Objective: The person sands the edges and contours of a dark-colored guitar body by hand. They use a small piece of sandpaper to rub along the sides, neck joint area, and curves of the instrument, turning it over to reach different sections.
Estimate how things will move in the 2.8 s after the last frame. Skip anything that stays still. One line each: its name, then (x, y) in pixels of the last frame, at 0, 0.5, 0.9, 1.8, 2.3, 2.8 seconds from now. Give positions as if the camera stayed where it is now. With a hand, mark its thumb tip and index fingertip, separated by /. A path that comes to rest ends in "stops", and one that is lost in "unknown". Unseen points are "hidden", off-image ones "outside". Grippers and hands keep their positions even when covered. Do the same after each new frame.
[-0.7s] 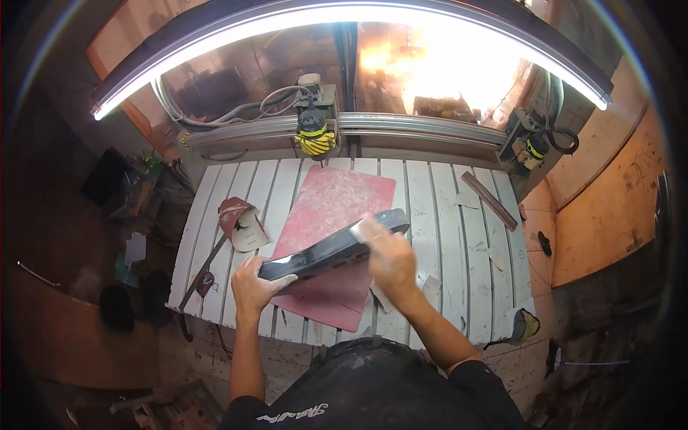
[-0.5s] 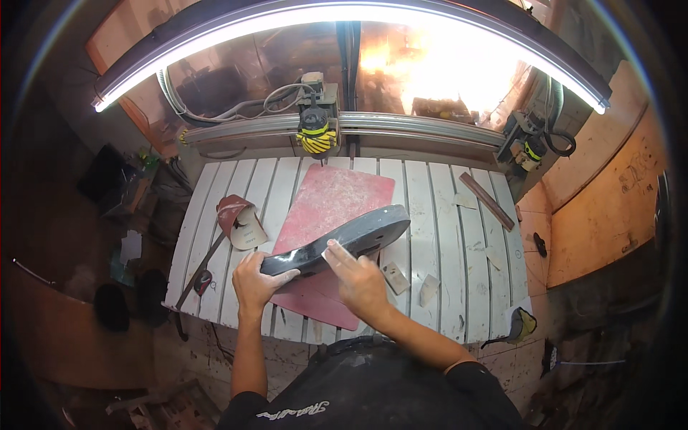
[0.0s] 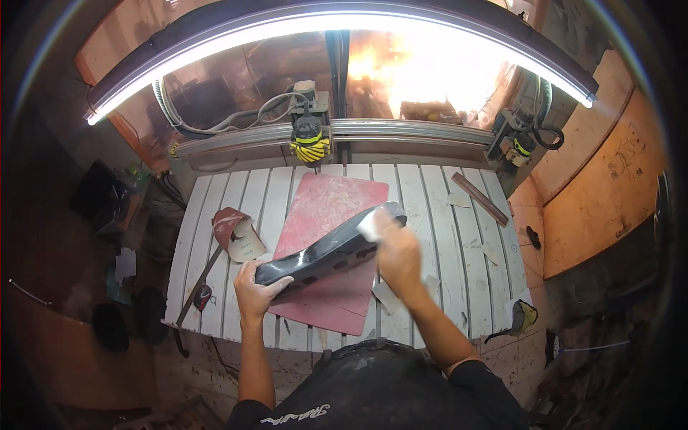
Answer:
dark guitar body: (330, 250) (333, 242) (321, 267) (337, 265) stops
small white sandpaper piece: (370, 225) (402, 197) (384, 217) (380, 226) (341, 256) (380, 224)
left hand: (293, 278)/(269, 266) (280, 264)/(263, 253) (286, 287)/(251, 279) (328, 289)/(285, 267) (334, 292)/(291, 270) (338, 293)/(297, 270)
right hand: (389, 239)/(382, 215) (401, 224)/(398, 195) (394, 235)/(386, 214) (383, 251)/(369, 229) (372, 267)/(351, 249) (385, 251)/(371, 225)

